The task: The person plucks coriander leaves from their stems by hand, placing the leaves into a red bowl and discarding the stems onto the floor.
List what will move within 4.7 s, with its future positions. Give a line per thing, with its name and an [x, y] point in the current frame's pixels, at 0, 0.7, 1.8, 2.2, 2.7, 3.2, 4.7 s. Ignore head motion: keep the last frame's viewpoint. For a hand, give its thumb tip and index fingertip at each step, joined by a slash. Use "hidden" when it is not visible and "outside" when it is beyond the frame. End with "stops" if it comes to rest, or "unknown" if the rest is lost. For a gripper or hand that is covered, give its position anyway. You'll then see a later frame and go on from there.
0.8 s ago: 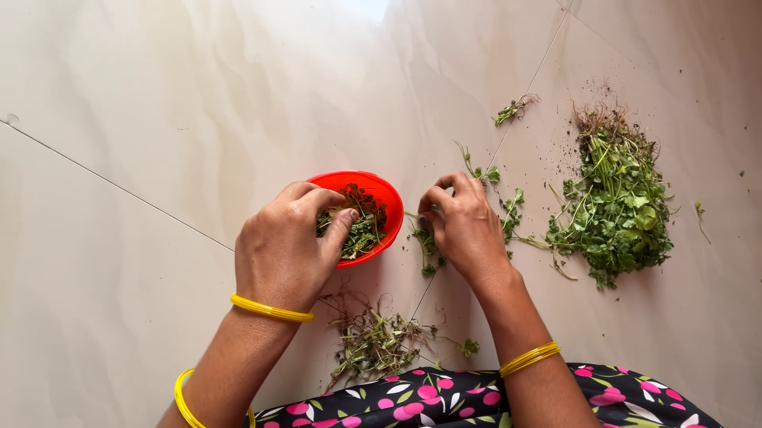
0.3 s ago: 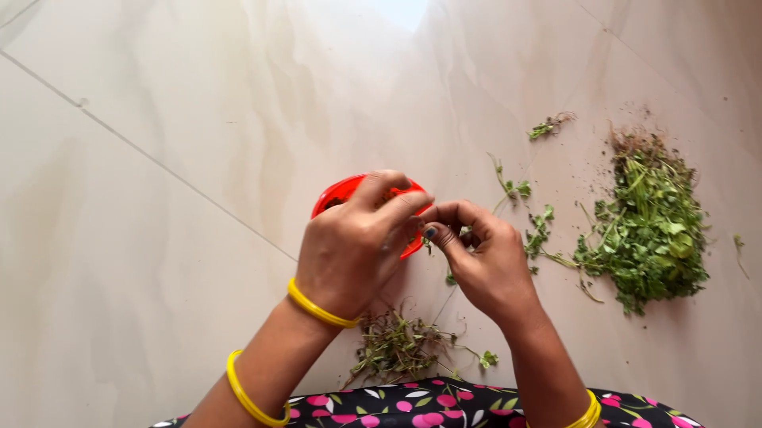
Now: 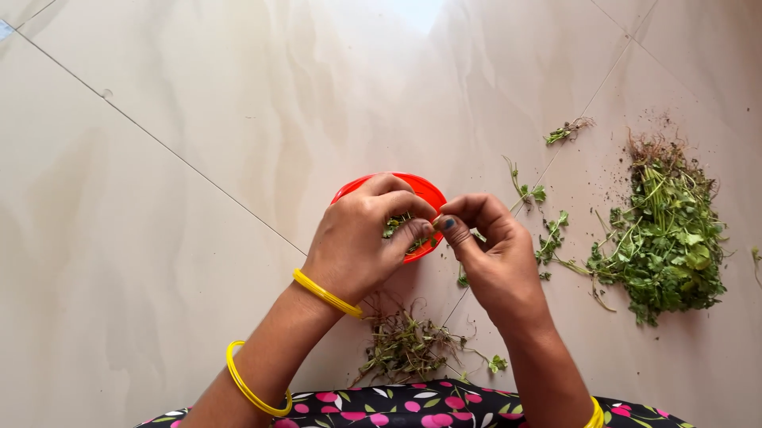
coriander sprig with curved stem: hidden hidden [477, 214] [451, 231] [439, 229] hidden hidden
thin-stemmed coriander sprig: [527, 191] [527, 191] [527, 191] [527, 191] [527, 191] [527, 191] [497, 225]
left hand: [423, 221]/[427, 214] [383, 200]/[382, 196] [428, 218]/[429, 206] [446, 234]/[448, 218] [421, 212]/[420, 211] [382, 203]/[388, 199] [444, 229]/[445, 221]
right hand: [443, 219]/[442, 213] [442, 215]/[437, 182] [490, 232]/[481, 229] [445, 236]/[435, 229] [435, 237]/[423, 224] [411, 237]/[405, 210] [512, 206]/[501, 200]

